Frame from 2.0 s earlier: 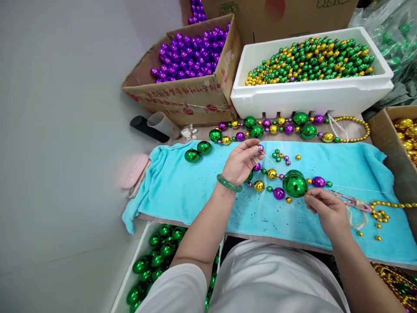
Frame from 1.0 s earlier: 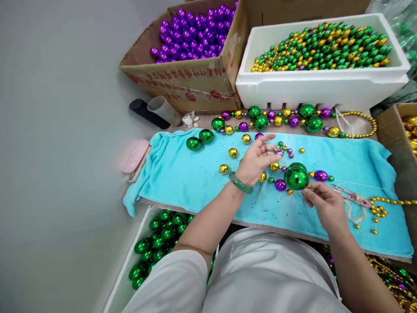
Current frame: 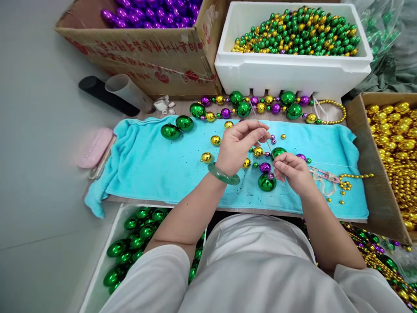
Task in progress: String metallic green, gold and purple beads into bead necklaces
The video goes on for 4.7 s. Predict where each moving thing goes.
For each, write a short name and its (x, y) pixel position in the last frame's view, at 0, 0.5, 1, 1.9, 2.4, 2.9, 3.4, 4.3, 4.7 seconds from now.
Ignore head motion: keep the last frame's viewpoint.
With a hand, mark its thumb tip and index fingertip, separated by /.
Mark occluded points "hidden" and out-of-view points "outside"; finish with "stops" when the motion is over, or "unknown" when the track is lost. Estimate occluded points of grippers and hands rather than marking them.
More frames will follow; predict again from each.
partly strung bead necklace: (259, 156) (241, 149) (255, 160) (258, 155) (253, 141) (253, 140) (256, 141) (250, 147) (250, 147)
long threaded beading needle: (264, 134) (362, 128) (366, 129) (368, 130) (363, 122) (343, 119) (325, 117) (262, 153) (244, 169)
large green bead: (267, 182) hidden hidden hidden hidden (252, 175) (252, 180) (225, 172) (225, 172)
small purple bead: (261, 165) (262, 177) (240, 179) stops
medium gold bead: (207, 157) (207, 157) (207, 157) (207, 157) (207, 157) (207, 157) (207, 157) (196, 150) (208, 140)
left hand: (270, 135)/(269, 129) (264, 178)/(262, 178) (234, 171)/(233, 171) (253, 174)/(255, 167) (241, 170)/(240, 164) (240, 168)/(235, 159) (240, 170)/(234, 159) (207, 154)/(206, 147) (205, 135)/(205, 131)
right hand: (275, 163)/(275, 165) (344, 158)/(340, 159) unknown

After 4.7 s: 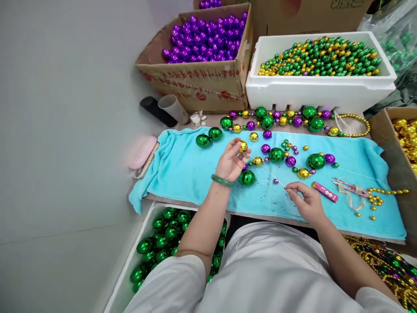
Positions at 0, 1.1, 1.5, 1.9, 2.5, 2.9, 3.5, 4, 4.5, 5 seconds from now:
long threaded beading needle: (270, 175) hidden hidden hidden (271, 178) (274, 180) (269, 173) (270, 166) (269, 150) (316, 136)
medium gold bead: (242, 147) (237, 177) (244, 176) (248, 169) (239, 159) (248, 164) (269, 175) (287, 187) (288, 187) (291, 183)
left hand: (239, 143)/(238, 140) (245, 179)/(244, 173) (249, 181)/(251, 170) (249, 168)/(248, 162) (230, 153)/(243, 153) (241, 157)/(249, 154) (263, 168)/(269, 164) (282, 174)/(286, 178) (285, 160)/(285, 166) (280, 141)/(283, 141)
right hand: (288, 190)/(285, 191) (368, 177)/(368, 175) (379, 182)/(379, 178) (338, 187)/(336, 183) (294, 195)/(292, 197) (293, 192)/(292, 196) (287, 189)/(287, 190) (289, 189)/(284, 182) (293, 181)/(292, 179) (320, 175)/(320, 172)

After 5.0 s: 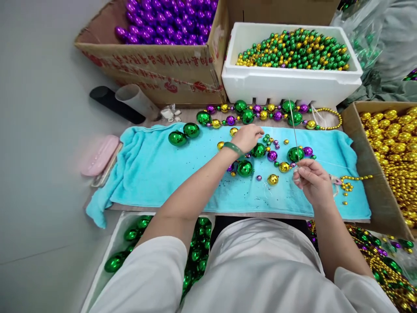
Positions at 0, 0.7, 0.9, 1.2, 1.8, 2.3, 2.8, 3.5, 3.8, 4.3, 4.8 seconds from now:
long threaded beading needle: (294, 130) (279, 152) (279, 152) (278, 152) (273, 157) (265, 156) (265, 157) (261, 155) (263, 155) (267, 157) (285, 146)
small green bead: hidden (258, 128) (256, 128) (256, 129) (276, 164) (278, 168) (277, 168) (277, 166) (276, 166) (279, 167) (294, 162)
medium purple bead: hidden hidden hidden hidden (247, 146) (239, 135) (239, 136) (239, 136) (245, 138) (249, 140) (290, 154)
left hand: (260, 137)/(264, 137) (255, 126)/(261, 124) (253, 126)/(259, 123) (256, 129)/(259, 122) (248, 149)/(251, 143) (236, 125)/(234, 128) (235, 126)/(232, 129) (240, 129)/(232, 128) (248, 134)/(237, 129) (259, 141)/(241, 125) (264, 139)/(265, 136)
right hand: (298, 169)/(298, 166) (297, 172)/(295, 172) (298, 172)/(296, 171) (297, 172)/(295, 172) (291, 167)/(290, 167) (283, 172)/(282, 173) (281, 174)/(280, 174) (282, 172)/(280, 173) (281, 172)/(279, 172) (284, 173)/(282, 173) (295, 166)/(295, 166)

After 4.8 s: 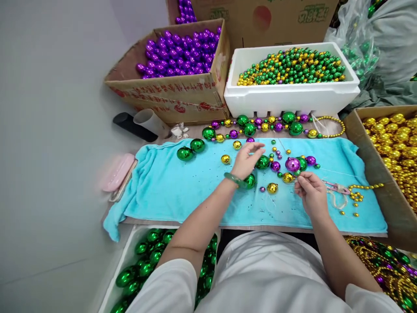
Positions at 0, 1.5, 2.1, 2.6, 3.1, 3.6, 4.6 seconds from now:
long threaded beading needle: (287, 156) (279, 163) (276, 161) (281, 164) (283, 166) (282, 162) (258, 175)
small green bead: (297, 173) (294, 178) (290, 176) (290, 175) (292, 177) (293, 180) (279, 189)
medium purple bead: (293, 164) (285, 170) (283, 169) (282, 167) (285, 170) (288, 173) (270, 183)
small gold bead: (274, 149) (260, 137) (257, 136) (279, 156) (281, 160) (282, 164) (261, 177)
large green bead: (185, 154) (185, 154) (185, 154) (185, 154) (185, 154) (185, 154) (223, 156)
left hand: (265, 151)/(266, 148) (257, 137)/(259, 136) (258, 140)/(254, 136) (277, 149)/(276, 151) (281, 154)/(284, 154) (250, 151)/(255, 149) (214, 151)/(229, 152)
right hand: (298, 177)/(298, 176) (298, 183)/(296, 184) (294, 180)/(293, 182) (293, 179)/(293, 180) (294, 182)/(295, 181) (294, 184)/(296, 184) (283, 193)/(283, 194)

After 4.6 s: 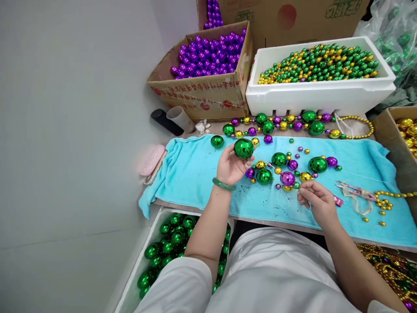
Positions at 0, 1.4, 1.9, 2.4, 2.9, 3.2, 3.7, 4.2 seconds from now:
partly strung bead necklace: (279, 160) (279, 160) (279, 160) (279, 160) (282, 160) (278, 160) (266, 170) (270, 161)
long threaded beading needle: (275, 170) (286, 177) (312, 162) (343, 130) (397, 147) outside outside hidden
small purple bead: (278, 186) (278, 186) hidden hidden hidden (262, 181) (242, 177) hidden
medium gold bead: (287, 188) (287, 188) hidden hidden hidden (269, 180) (249, 177) hidden
small green bead: (296, 185) (301, 193) hidden hidden hidden (280, 181) (259, 178) hidden
medium purple bead: (287, 179) (294, 185) (304, 198) (310, 197) (297, 188) (290, 180) (269, 179) (274, 181)
small gold bead: (279, 172) (285, 176) hidden hidden hidden (302, 179) (280, 180) (282, 182)
large green bead: (244, 149) (277, 167) (309, 187) (317, 182) (346, 199) (326, 184) (296, 181) (291, 182)
left hand: (236, 144)/(249, 145) (271, 156)/(275, 155) (333, 154)/(336, 155) (342, 194)/(339, 153) (295, 195)/(301, 178) (260, 182)/(261, 179) (236, 176)/(238, 174) (268, 189)/(273, 181)
right hand: (300, 189)/(300, 191) (302, 195)/(302, 190) (314, 181)/(310, 175) (334, 173)/(328, 174) outside outside (400, 175)/(397, 177) (317, 185)/(314, 184)

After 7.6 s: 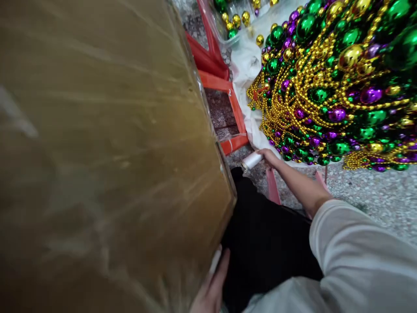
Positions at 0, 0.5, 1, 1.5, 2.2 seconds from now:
spool of white thread: (252, 160) (281, 197) (306, 265) (325, 201) outside
left hand: (218, 278)/(228, 254) (222, 282)/(232, 264) (290, 281)/(290, 241) (269, 264)/(275, 253) (239, 242)/(240, 226)
right hand: (255, 149)/(255, 153) (293, 187)/(299, 181) (337, 284)/(322, 250) (361, 202)/(360, 191) outside

